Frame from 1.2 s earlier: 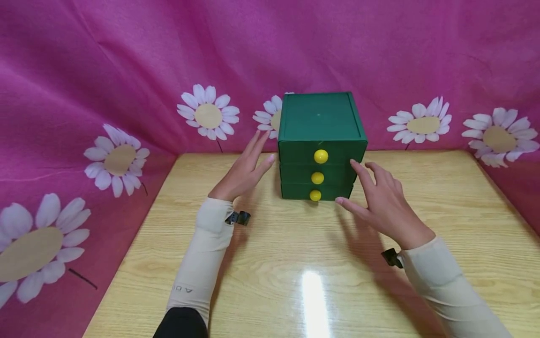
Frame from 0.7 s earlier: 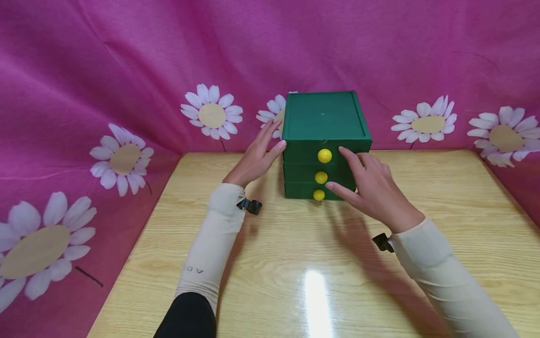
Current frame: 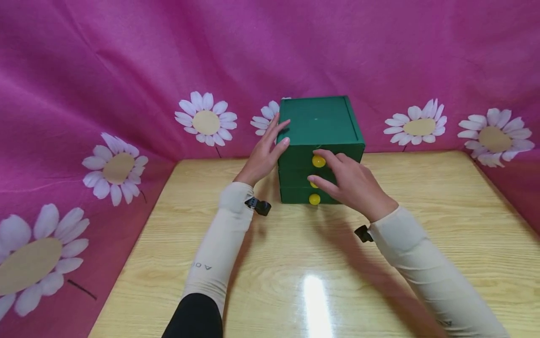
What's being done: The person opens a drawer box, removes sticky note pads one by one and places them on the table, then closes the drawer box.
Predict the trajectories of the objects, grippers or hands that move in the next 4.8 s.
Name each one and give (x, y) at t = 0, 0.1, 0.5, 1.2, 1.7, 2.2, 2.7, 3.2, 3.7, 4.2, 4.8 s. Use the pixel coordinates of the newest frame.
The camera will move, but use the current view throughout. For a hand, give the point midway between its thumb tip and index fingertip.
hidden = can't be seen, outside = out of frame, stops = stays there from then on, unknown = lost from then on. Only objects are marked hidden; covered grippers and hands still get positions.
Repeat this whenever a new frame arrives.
green drawer with yellow knob: (319, 158) (319, 158) (319, 158) (319, 158) (322, 159) (322, 159) (322, 162) (322, 164) (322, 165) (323, 168) (324, 172)
right hand: (314, 167) (312, 167) (314, 166) (318, 164) (318, 164) (317, 165) (317, 167) (318, 171) (317, 175) (317, 180) (318, 186)

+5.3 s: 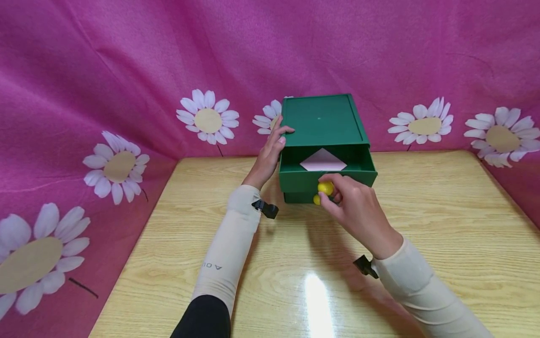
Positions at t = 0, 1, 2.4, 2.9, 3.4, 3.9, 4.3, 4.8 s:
green drawer with yellow knob: (327, 175) (329, 177) (333, 183) (338, 184) (338, 188) (340, 192) stops
right hand: (321, 189) (324, 193) (330, 200) (334, 203) (334, 208) (336, 211) stops

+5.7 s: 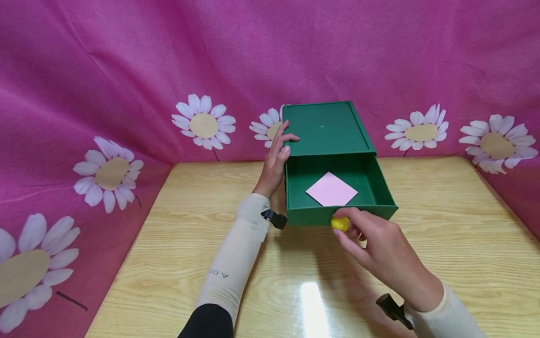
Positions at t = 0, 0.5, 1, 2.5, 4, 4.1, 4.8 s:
right hand: (335, 227) (335, 233) (339, 234) (335, 194) (332, 201) stops

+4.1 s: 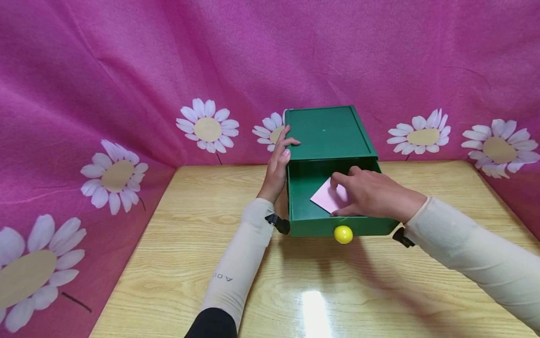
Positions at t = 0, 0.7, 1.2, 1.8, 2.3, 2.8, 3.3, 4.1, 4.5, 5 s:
pink sticky note pad: (335, 197) (336, 195) (336, 196) (338, 193) (338, 188) (341, 186) (351, 183) (382, 181) (403, 179) (426, 183)
right hand: (335, 203) (336, 202) (335, 201) (336, 199) (339, 191) (341, 189) (354, 190) (380, 186) (399, 184) (418, 183)

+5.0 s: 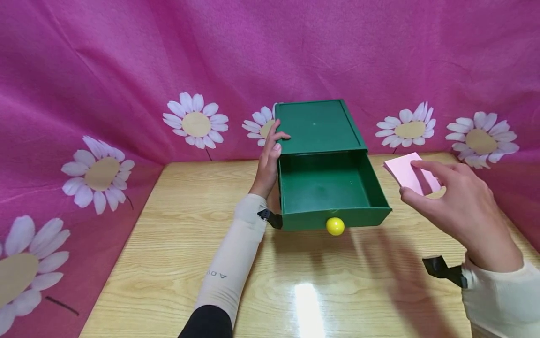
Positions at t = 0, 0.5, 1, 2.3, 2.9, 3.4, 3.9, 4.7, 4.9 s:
pink sticky note pad: (413, 176) (425, 195) (430, 207) (420, 237) stops
right hand: (405, 176) (421, 193) (421, 205) (413, 235) (411, 239) (410, 238) (409, 239) (414, 230) (411, 227)

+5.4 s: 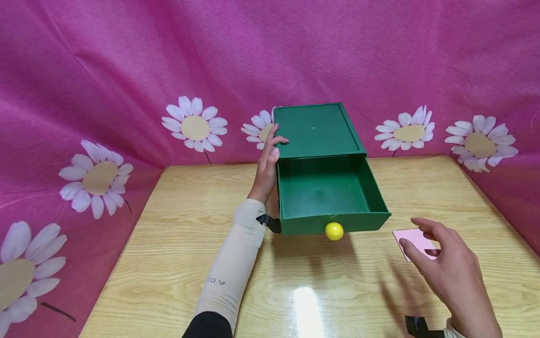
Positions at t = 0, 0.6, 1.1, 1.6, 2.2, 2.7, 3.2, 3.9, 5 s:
green drawer with yellow knob: (332, 209) (332, 209) (332, 209) (332, 209) (332, 209) (332, 209) (332, 209) (330, 202) (324, 184)
right hand: (404, 227) (390, 233) (366, 241) (342, 239) (333, 235) (333, 232) (331, 229) (331, 220) (325, 195)

